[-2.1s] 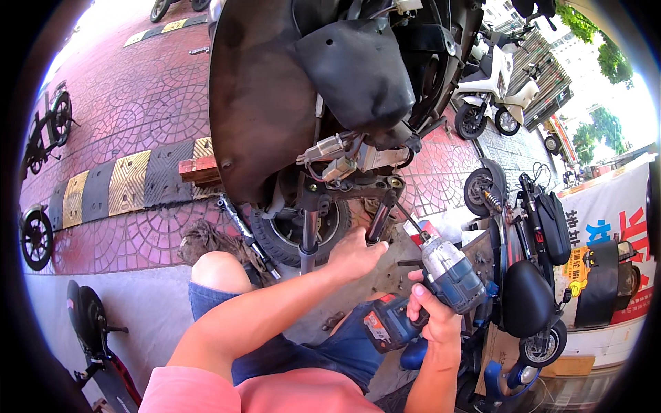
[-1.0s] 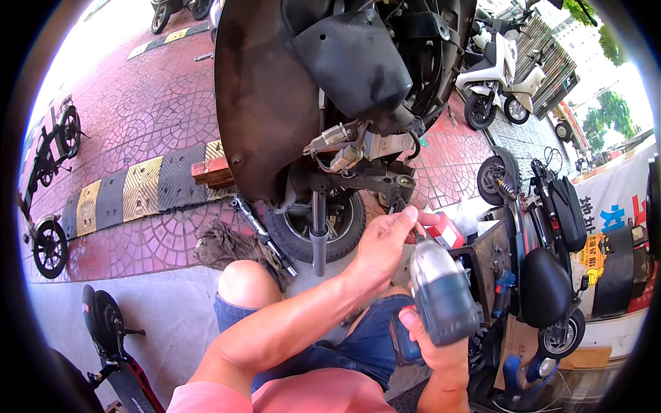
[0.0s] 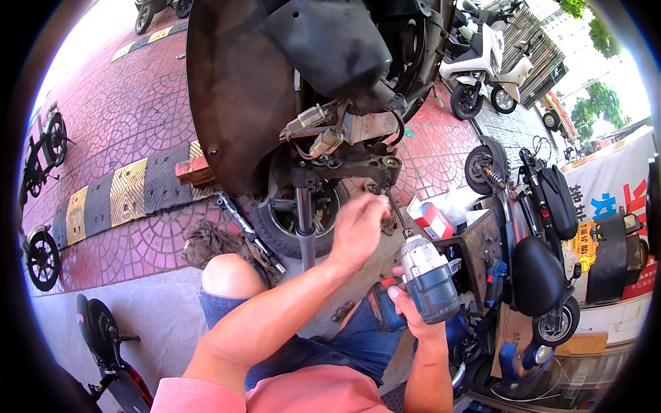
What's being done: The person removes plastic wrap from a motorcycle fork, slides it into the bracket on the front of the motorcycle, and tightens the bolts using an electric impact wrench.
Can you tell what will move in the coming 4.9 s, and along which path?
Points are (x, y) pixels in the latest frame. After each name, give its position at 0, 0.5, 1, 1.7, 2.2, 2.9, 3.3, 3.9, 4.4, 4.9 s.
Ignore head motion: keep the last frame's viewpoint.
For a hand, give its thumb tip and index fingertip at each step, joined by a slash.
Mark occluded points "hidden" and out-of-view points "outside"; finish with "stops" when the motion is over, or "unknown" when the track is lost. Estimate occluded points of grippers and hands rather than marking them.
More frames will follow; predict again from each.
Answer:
cordless impact wrench: (426, 281) (454, 267) (441, 277) (441, 281) (432, 281) (435, 276) (440, 292) (440, 273) (458, 255) (450, 267)
left hand: (379, 201)/(383, 207) (396, 220)/(381, 209) (395, 219)/(382, 207) (390, 225)/(381, 206) (393, 225)/(381, 207) (401, 198)/(407, 229) (413, 212)/(414, 241) (404, 198)/(409, 220) (399, 213)/(381, 197) (400, 219)/(383, 203)
right hand: (392, 292)/(400, 272) (427, 288)/(435, 258) (403, 287)/(406, 275) (406, 293)/(414, 276) (399, 290)/(409, 280) (403, 295)/(412, 268) (405, 307)/(417, 284) (406, 284)/(416, 263) (430, 271)/(435, 252) (415, 279)/(420, 258)

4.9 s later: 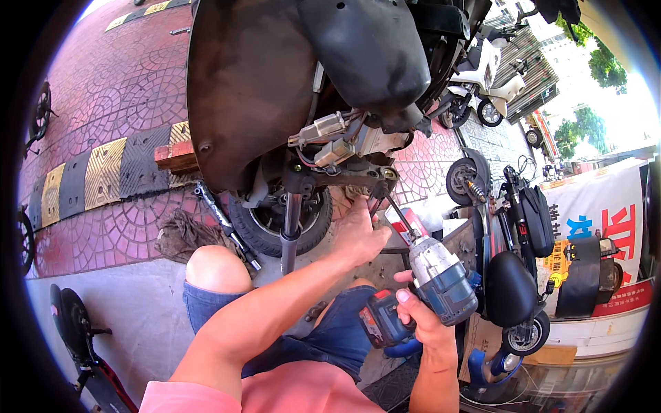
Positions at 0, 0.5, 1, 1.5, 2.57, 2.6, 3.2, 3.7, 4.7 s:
cordless impact wrench: (438, 283) (437, 283) (438, 274) (438, 289) (389, 293) (389, 293) (416, 292) (408, 290) (418, 295)
grey and chrome fork leg: (290, 233) (290, 233) (290, 233) (290, 233) (298, 244) (299, 247) (322, 257) (315, 257) (311, 244)
grey and chrome fork leg: (372, 211) (372, 211) (372, 208) (355, 220) stops
left hand: (386, 228)/(370, 210) (383, 231)/(369, 208) (382, 208)/(380, 228) (406, 218)/(413, 239) (311, 214)/(300, 217) (314, 214)/(305, 220) (352, 217)/(341, 230) (345, 216)/(328, 231) (339, 224)/(337, 227)
right hand: (403, 293)/(409, 272) (402, 296)/(412, 276) (406, 288)/(407, 271) (406, 303)/(414, 280) (358, 309)/(364, 299) (359, 307)/(364, 297) (382, 306)/(393, 281) (376, 303)/(381, 281) (384, 304)/(395, 281)

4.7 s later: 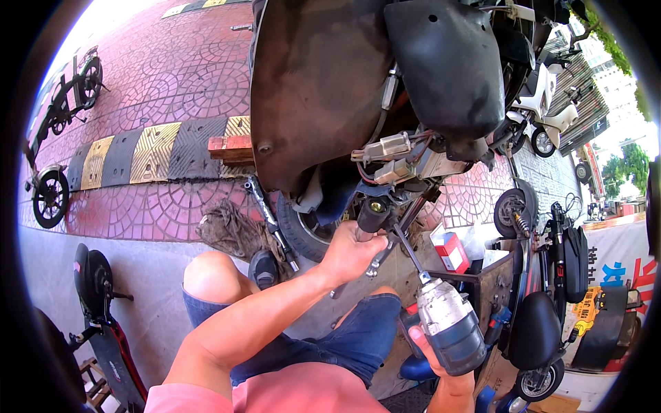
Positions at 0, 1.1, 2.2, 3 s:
grey and chrome fork leg: (355, 256) (353, 274) stops
left hand: (385, 241)/(383, 243) (390, 234)/(371, 247) stops
right hand: (413, 328)/(429, 308) (419, 327)/(432, 307) (415, 331)/(428, 313) (425, 322)/(435, 306)

